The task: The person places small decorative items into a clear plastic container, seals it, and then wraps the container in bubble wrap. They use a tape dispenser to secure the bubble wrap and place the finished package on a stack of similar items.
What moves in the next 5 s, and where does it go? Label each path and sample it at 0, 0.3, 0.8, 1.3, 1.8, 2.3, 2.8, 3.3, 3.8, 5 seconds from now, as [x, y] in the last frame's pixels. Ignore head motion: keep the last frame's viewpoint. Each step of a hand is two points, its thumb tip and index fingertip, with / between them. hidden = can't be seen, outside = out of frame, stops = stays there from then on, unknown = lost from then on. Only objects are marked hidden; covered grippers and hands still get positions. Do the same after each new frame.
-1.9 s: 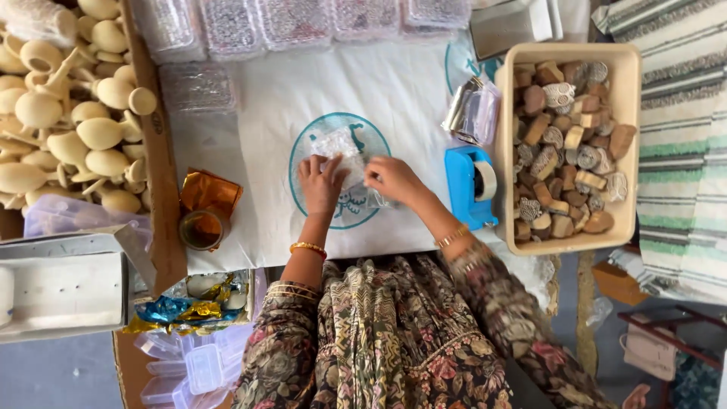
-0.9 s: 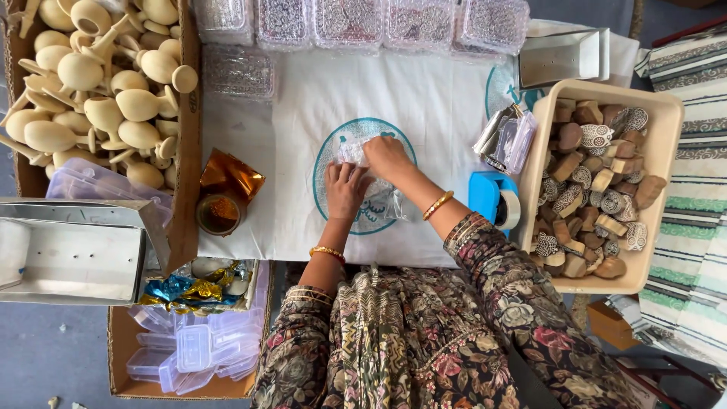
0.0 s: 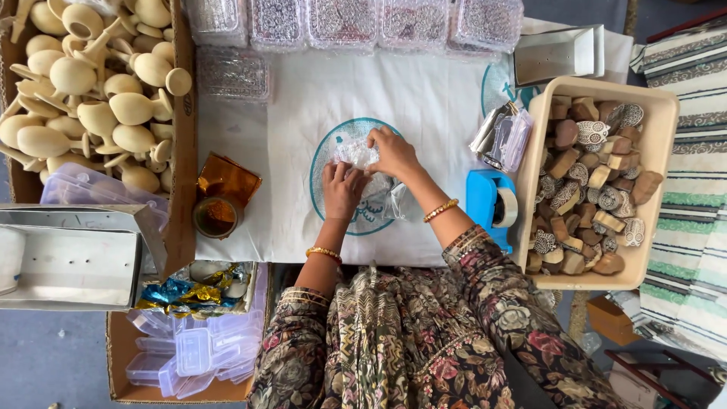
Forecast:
bubble-wrapped clear plastic container: [357, 157] [357, 155] [363, 159] [360, 154] [363, 144] [360, 169] [271, 113] [242, 80] [244, 79] [246, 74]
left hand: [370, 178]/[362, 174] [368, 177]/[363, 173] [360, 178]/[359, 165] [346, 192]/[361, 169] [360, 168]/[352, 150] [358, 181]/[356, 175] [271, 126]/[270, 123] [241, 91]/[238, 90] [239, 103]/[223, 113] [280, 98]/[259, 60]
right hand: [367, 172]/[374, 146] [363, 161]/[376, 144] [369, 212]/[369, 176] [375, 195]/[368, 172] [372, 171]/[378, 121] [371, 175]/[368, 158] [376, 191]/[389, 146] stops

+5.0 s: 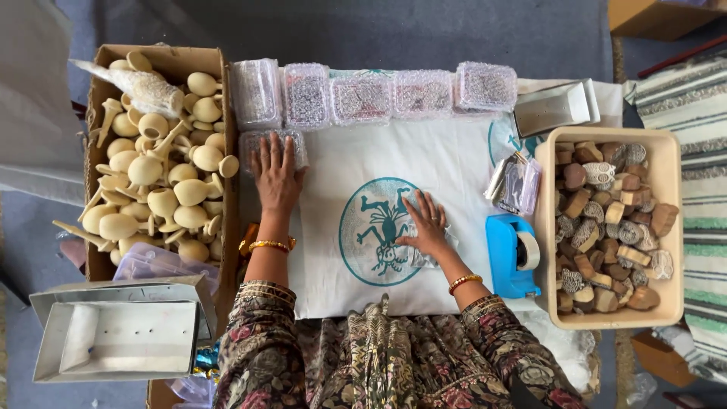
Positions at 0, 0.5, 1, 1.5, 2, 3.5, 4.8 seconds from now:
left hand: [306, 167]/[288, 137] [309, 166]/[281, 134] [309, 169]/[284, 135] [311, 163]/[290, 132] [314, 193]/[306, 179] [348, 293]/[342, 282] [256, 284]/[246, 273]
right hand: [394, 244]/[403, 199] [395, 243]/[403, 198] [396, 242]/[403, 198] [410, 250]/[413, 228] [483, 270]/[484, 258] [441, 265]/[437, 253] [439, 265]/[435, 269]

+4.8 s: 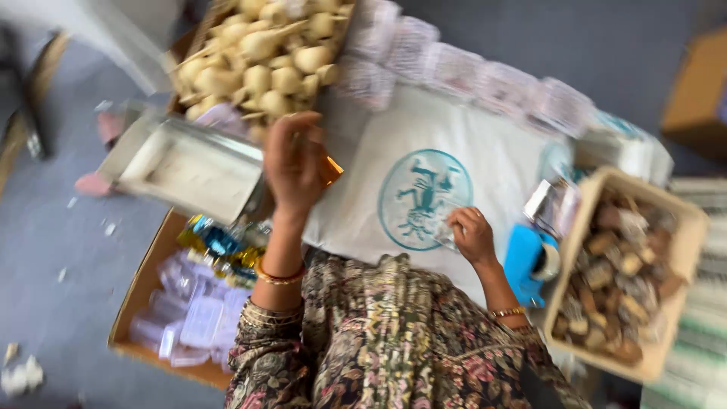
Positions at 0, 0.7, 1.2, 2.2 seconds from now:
carved wooden stamp block: hidden hidden [604, 245] [439, 234]
left hand: [313, 134]/[309, 117] [441, 235]/[447, 221] [451, 239]/[456, 225] [434, 223]/[438, 226]
right hand: [458, 221]/[453, 224] [588, 270]/[593, 269] [593, 247]/[616, 248] [587, 231]/[604, 211]

